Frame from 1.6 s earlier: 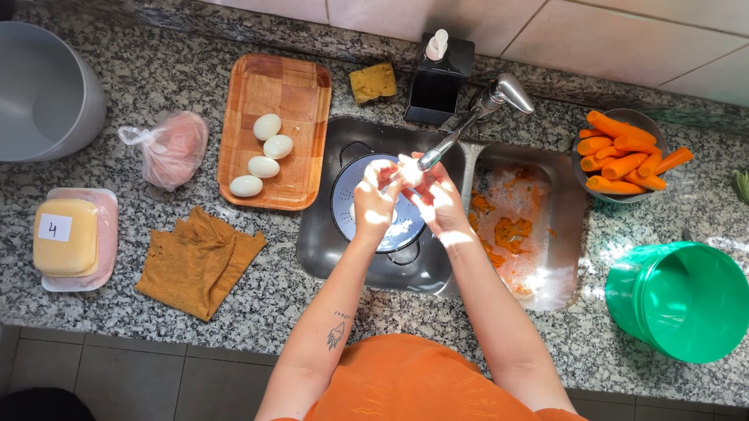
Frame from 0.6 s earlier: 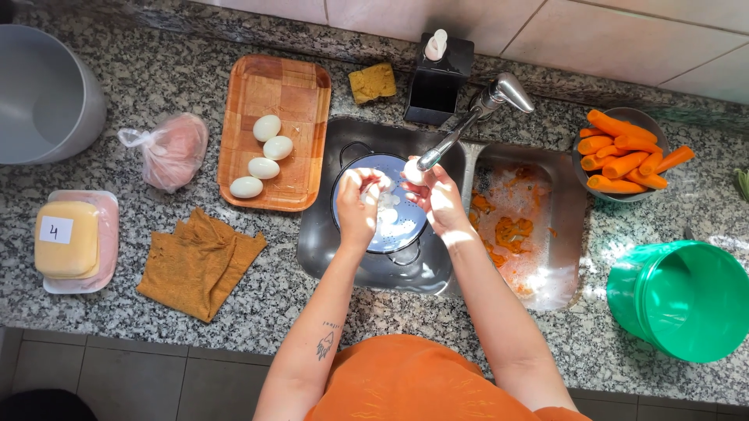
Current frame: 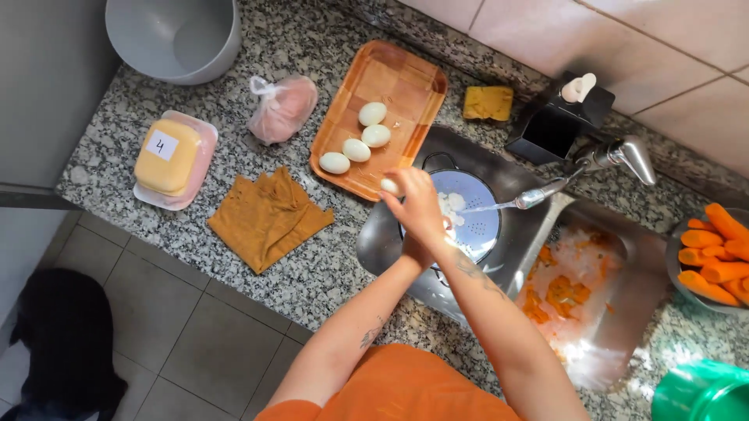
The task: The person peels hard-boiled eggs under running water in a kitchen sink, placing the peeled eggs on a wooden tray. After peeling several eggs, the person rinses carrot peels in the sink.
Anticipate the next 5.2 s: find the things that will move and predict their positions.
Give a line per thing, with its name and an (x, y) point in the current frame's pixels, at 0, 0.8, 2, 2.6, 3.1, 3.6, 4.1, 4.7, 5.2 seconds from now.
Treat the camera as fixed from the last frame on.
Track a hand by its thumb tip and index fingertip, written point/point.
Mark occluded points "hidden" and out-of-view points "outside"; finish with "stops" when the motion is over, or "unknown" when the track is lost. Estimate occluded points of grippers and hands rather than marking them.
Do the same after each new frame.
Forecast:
white hard-boiled egg: (391, 186) (365, 177) stops
white hard-boiled egg: hidden hidden (524, 222) (537, 233) (508, 224) (544, 234) (496, 209) (501, 224) (504, 233)
left hand: (430, 225)/(422, 221) (440, 218)/(442, 205) (494, 217)/(491, 204) (496, 228)/(497, 207) (506, 226)/(506, 211) (494, 213)/(493, 207) (487, 207)/(492, 202) (501, 226)/(499, 211) (498, 237)/(491, 231)
right hand: (380, 194)/(383, 173) (483, 227)/(484, 219) (520, 232)/(537, 216) (533, 240)/(542, 229) (526, 213)/(518, 216) (539, 243)/(555, 227) (491, 222)/(511, 207) (516, 226)/(503, 217) (517, 238)/(507, 227)

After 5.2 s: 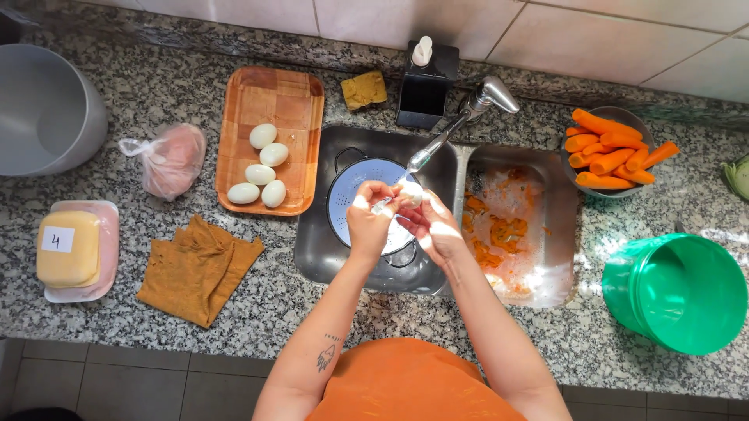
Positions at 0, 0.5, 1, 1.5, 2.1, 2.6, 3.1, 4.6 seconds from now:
white hard-boiled egg: (410, 194) (399, 170) (407, 183) (402, 179) (416, 178) (410, 183) stops
left hand: (403, 200)/(394, 196) (398, 177)/(392, 164) (405, 192)/(397, 183) (401, 186)/(390, 184) (397, 195)/(389, 195) (399, 178)/(400, 176) (394, 173)/(391, 176) (405, 184)/(402, 174)
right hand: (425, 195)/(416, 189) (412, 181)/(410, 173) (415, 190)/(418, 174) (409, 188)/(410, 175) (431, 180)/(427, 171) (424, 173)/(416, 177) (423, 171)/(414, 180) (422, 166)/(405, 187)

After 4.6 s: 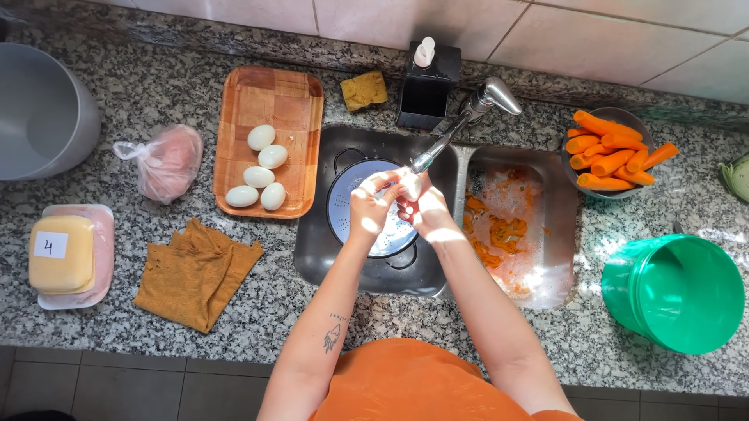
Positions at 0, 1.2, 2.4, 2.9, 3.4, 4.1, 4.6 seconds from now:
left hand: (405, 186)/(401, 176) (396, 184)/(395, 167) (400, 187)/(397, 173) (402, 192)/(403, 188) (394, 206)/(388, 207) (393, 183)/(387, 175) (405, 183)/(394, 167)
right hand: (421, 167)/(404, 189) (426, 169)/(408, 172) (418, 180)/(410, 182) (415, 183)/(413, 176) (412, 187)/(423, 167) (404, 183)/(408, 171) (413, 184)/(415, 170)

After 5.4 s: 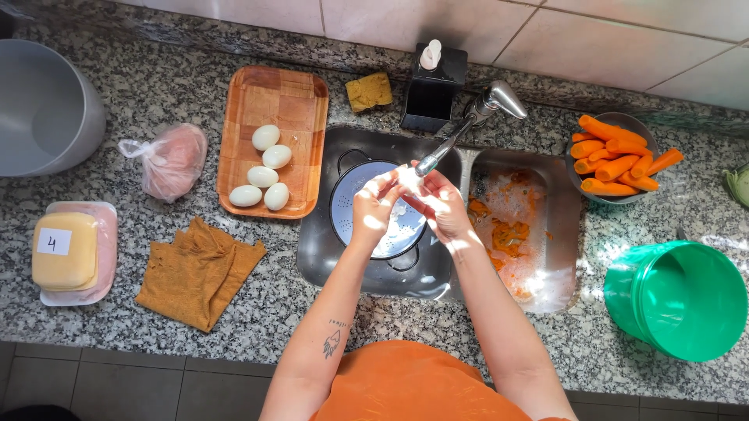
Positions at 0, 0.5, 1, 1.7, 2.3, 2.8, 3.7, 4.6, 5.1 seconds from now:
white hard-boiled egg: (408, 178) (409, 176) (407, 178) (407, 180) (406, 178) (409, 181) (414, 180) (410, 182) (296, 183)
left hand: (405, 187)/(397, 172) (398, 180)/(396, 173) (403, 187)/(393, 171) (403, 186)/(396, 174) (411, 190)/(403, 173) (411, 191)/(403, 175) (416, 191)/(413, 186) (408, 198)/(399, 176) (375, 226)/(369, 219)
right hand: (415, 184)/(417, 164) (404, 180)/(414, 161) (412, 183)/(412, 160) (418, 177)/(412, 162) (417, 174)/(412, 159) (421, 173)/(411, 163) (425, 174)/(417, 177) (425, 183)/(428, 174) (309, 196)/(314, 168)

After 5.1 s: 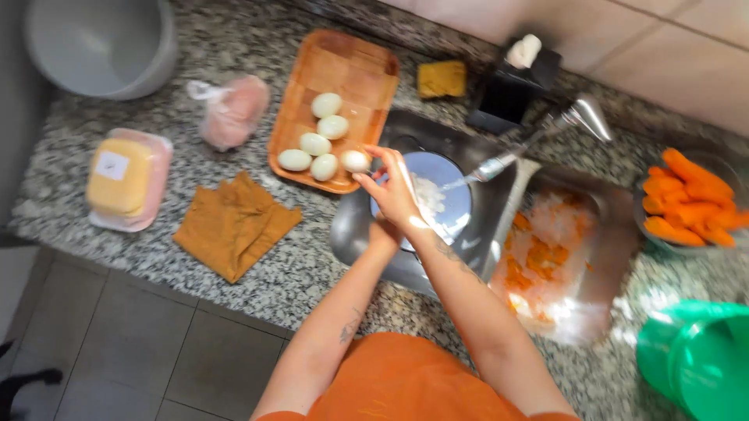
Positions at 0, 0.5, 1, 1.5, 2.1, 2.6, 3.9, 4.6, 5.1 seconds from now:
white hard-boiled egg: hidden hidden (460, 184) (470, 184) (467, 188) (472, 197) (469, 196) (463, 188) (466, 183)
left hand: (410, 218)/(405, 210) (417, 214)/(417, 193) (460, 198)/(453, 179) (458, 181)/(467, 172) (453, 178)/(459, 177) (461, 186)/(466, 180) (461, 195)/(460, 187) (452, 188)/(453, 180) (459, 189)/(458, 174)
right hand: (357, 175)/(368, 149) (482, 193)/(478, 194) (462, 194)/(478, 176) (463, 201)/(482, 177) (463, 206)/(482, 179) (477, 206)/(480, 184) (457, 211)/(477, 182) (463, 198)/(475, 181) (468, 192)/(477, 178)

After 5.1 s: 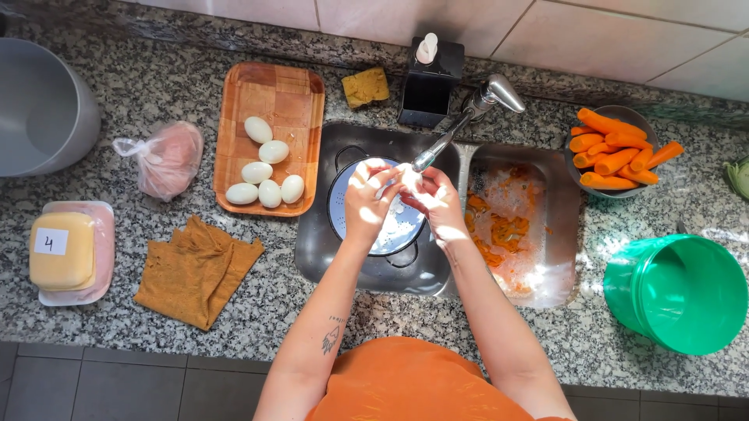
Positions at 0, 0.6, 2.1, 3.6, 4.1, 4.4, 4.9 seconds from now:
left hand: (402, 184)/(398, 171) (403, 182)/(395, 180) (403, 178)/(397, 165) (411, 187)/(401, 169) (407, 189)/(394, 163) (408, 189)/(394, 167) (389, 195)/(379, 160)
right hand: (415, 186)/(421, 171) (416, 181)/(423, 169) (416, 187)/(415, 172) (411, 188)/(417, 171) (419, 169)/(411, 159) (419, 167)/(410, 160) (422, 170)/(413, 168)

